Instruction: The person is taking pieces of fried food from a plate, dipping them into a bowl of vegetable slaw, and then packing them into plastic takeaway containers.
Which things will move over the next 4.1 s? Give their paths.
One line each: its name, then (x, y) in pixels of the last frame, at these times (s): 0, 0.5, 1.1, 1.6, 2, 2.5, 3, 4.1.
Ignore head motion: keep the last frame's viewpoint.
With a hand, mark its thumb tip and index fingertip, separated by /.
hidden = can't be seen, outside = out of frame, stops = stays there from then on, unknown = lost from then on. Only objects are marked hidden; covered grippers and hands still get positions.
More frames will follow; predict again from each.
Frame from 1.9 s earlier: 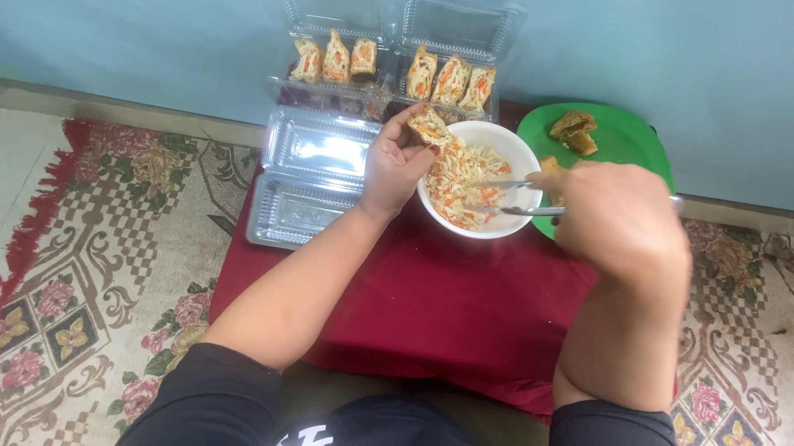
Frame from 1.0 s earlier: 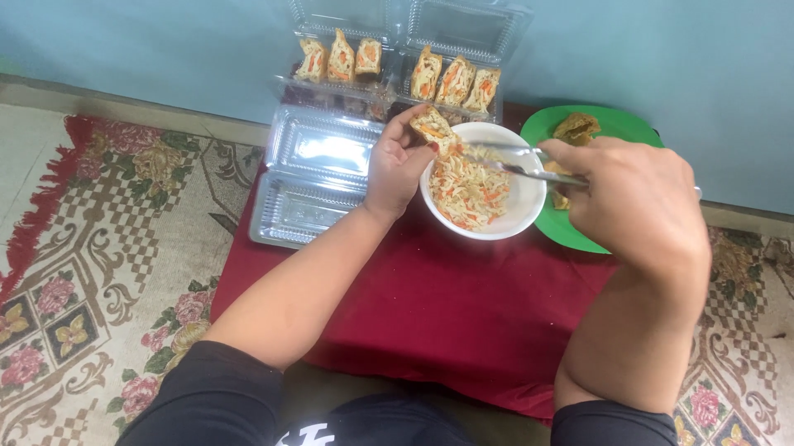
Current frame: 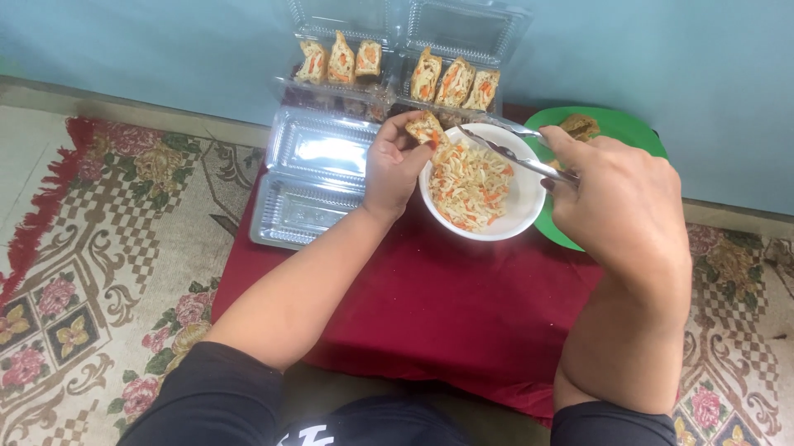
metal tongs: (533, 156) (535, 160) (534, 161) (549, 177) (529, 187) (531, 179) (517, 155) (513, 177)
left hand: (430, 150)/(422, 116) (434, 149)/(417, 128) (424, 146)/(425, 119) (432, 161)/(429, 118) (431, 153)/(431, 122) (414, 151)/(423, 111) (414, 147)/(428, 113) (428, 151)/(426, 114)
right hand: (573, 189)/(554, 130) (564, 190)/(552, 133) (573, 190)/(552, 136) (583, 206)/(573, 154) (567, 209)/(543, 171) (575, 207)/(545, 170) (554, 180)/(529, 136) (547, 207)/(529, 162)

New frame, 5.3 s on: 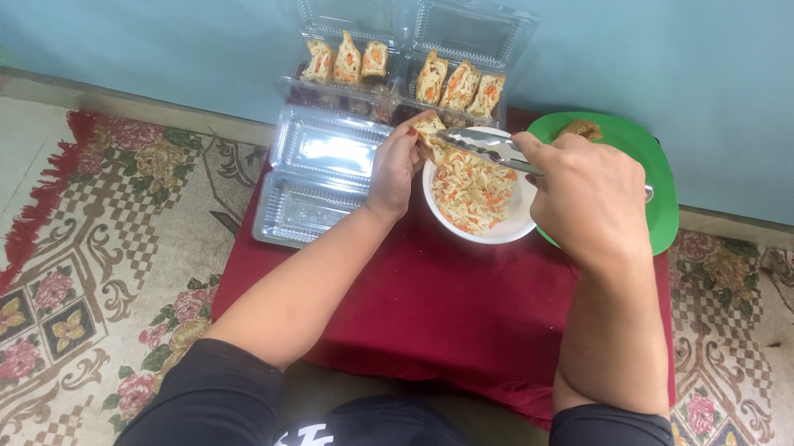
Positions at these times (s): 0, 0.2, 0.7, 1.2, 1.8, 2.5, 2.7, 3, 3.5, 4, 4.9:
metal tongs: (511, 154) (503, 157) (536, 157) (547, 166) (549, 189) (514, 189) (510, 188) (514, 186) (523, 166) (530, 163) (532, 169)
left hand: (411, 138)/(434, 114) (418, 139)/(434, 117) (422, 141)/(433, 121) (421, 143)/(430, 119) (428, 147)/(429, 120) (427, 144)/(429, 112) (427, 144)/(430, 112) (427, 144)/(430, 112) (412, 145)/(430, 115) (427, 146)/(431, 117) (427, 153)/(430, 118)
right hand: (542, 178)/(522, 138) (538, 181)/(517, 142) (578, 186)/(560, 127) (589, 196)/(570, 142) (590, 221)/(555, 181) (547, 210)/(526, 179) (539, 209)/(522, 178) (544, 207)/(529, 179) (557, 196)/(540, 154) (566, 192)/(546, 145) (568, 195)/(548, 154)

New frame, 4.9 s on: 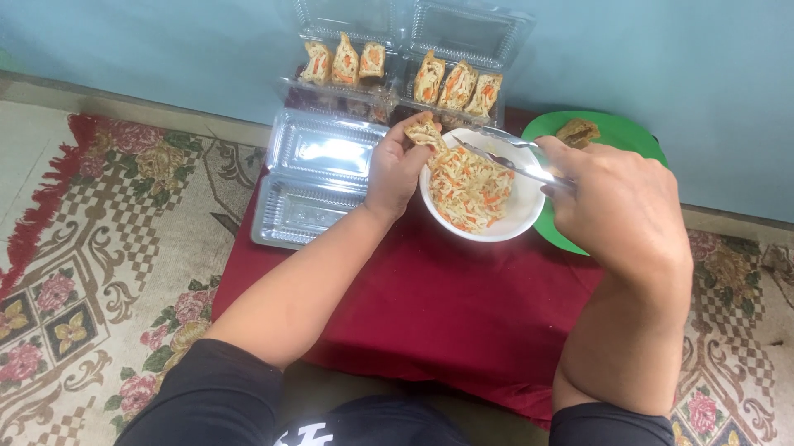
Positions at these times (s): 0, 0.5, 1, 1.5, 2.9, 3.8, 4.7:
metal tongs: (531, 167) (536, 177) (513, 178) (543, 174) (553, 178) (556, 181) (546, 161)
left hand: (426, 152)/(430, 116) (428, 149)/(426, 115) (426, 139)/(428, 117) (407, 139)/(429, 116) (422, 147)/(432, 116) (420, 148)/(431, 116) (425, 144)/(430, 118)
right hand: (567, 193)/(548, 152) (588, 215)/(554, 168) (540, 201)/(528, 174) (590, 209)/(570, 166) (601, 215)/(576, 159) (606, 215)/(579, 182) (573, 193)/(564, 137)

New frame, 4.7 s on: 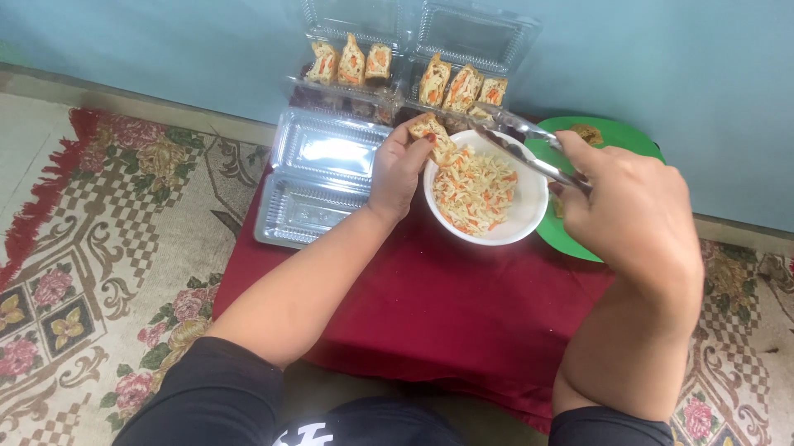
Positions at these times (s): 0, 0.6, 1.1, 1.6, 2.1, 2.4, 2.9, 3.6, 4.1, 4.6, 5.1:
stuffed fried tofu piece: (433, 135) (430, 134) (431, 137) (430, 140) (426, 137) (422, 135) (426, 130) (420, 123) (404, 145) (419, 153) (433, 152)
metal tongs: (548, 161) (552, 170) (548, 171) (539, 177) (542, 176) (542, 175) (552, 175) (551, 175) (535, 201) (521, 201) (549, 204)
left hand: (427, 144)/(432, 117) (432, 151)/(431, 118) (421, 139)/(430, 119) (425, 147)/(429, 121) (441, 159)/(428, 115) (436, 160)/(423, 112) (421, 129)/(423, 104) (434, 134)/(425, 95) (420, 163)/(396, 122) (441, 186)/(410, 125) (447, 189)/(427, 127)
right hand: (575, 193)/(567, 137) (578, 202)/(574, 144) (579, 200)/(571, 146) (575, 209)/(559, 161) (576, 204)/(562, 156) (578, 205)/(568, 157) (582, 208)/(574, 157) (576, 204)/(570, 172) (558, 230)/(550, 196) (545, 226)/(535, 199) (569, 246)/(562, 203)

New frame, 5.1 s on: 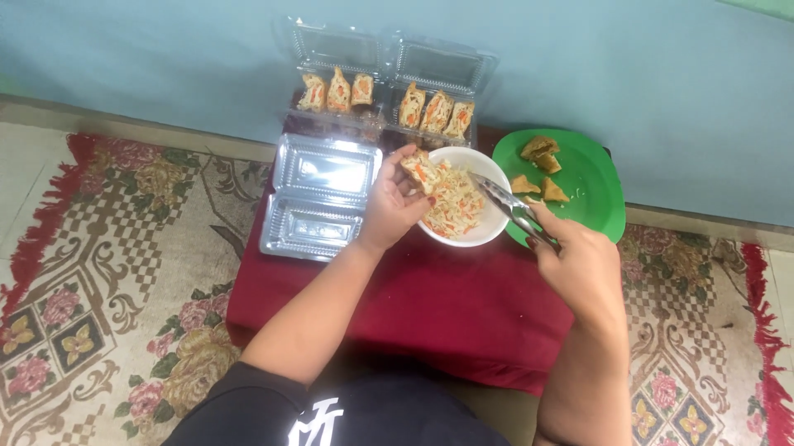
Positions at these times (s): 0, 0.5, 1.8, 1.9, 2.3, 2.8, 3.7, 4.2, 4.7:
metal tongs: (521, 214) (494, 208) (515, 218) (513, 213) (504, 198) (511, 203) (498, 205) (500, 204) (491, 201)
left hand: (434, 203)/(415, 149) (439, 207)/(423, 152) (412, 175)/(403, 159) (413, 174)/(403, 158) (411, 167)/(403, 145) (402, 163)/(402, 144) stops
right hand: (538, 250)/(532, 213) (506, 239)/(499, 201) (531, 243)/(524, 209) (529, 237)/(520, 205) (518, 220)/(513, 192) (525, 225)/(513, 201) (515, 226)/(509, 200) (519, 221)/(507, 198) (505, 224)/(497, 191)

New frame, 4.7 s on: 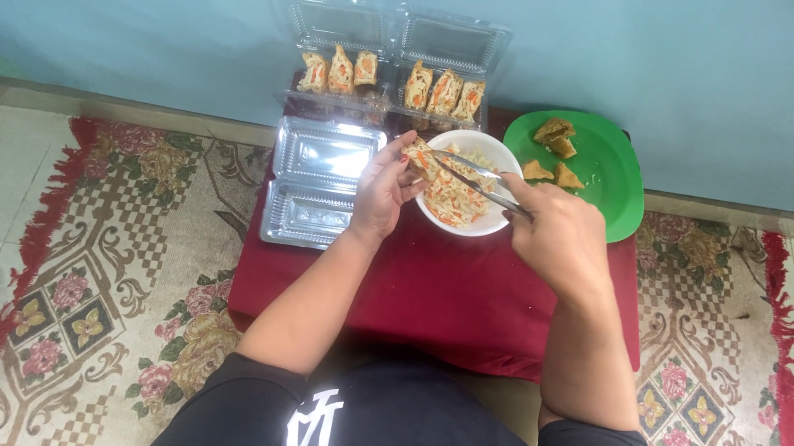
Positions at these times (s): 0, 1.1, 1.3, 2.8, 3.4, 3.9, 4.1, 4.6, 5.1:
metal tongs: (499, 192) (525, 192) (520, 199) (529, 191) stops
left hand: (404, 159)/(411, 133) (414, 163)/(410, 140) (416, 164)/(409, 145) (428, 165)/(426, 125) (429, 164)/(425, 124) (428, 167)/(425, 127) (426, 164)/(426, 125) (439, 169)/(427, 121) (409, 138)/(422, 122)
right hand: (514, 217)/(505, 181) (532, 218)/(537, 180) (528, 230)/(535, 191) (516, 197)/(545, 167) stops

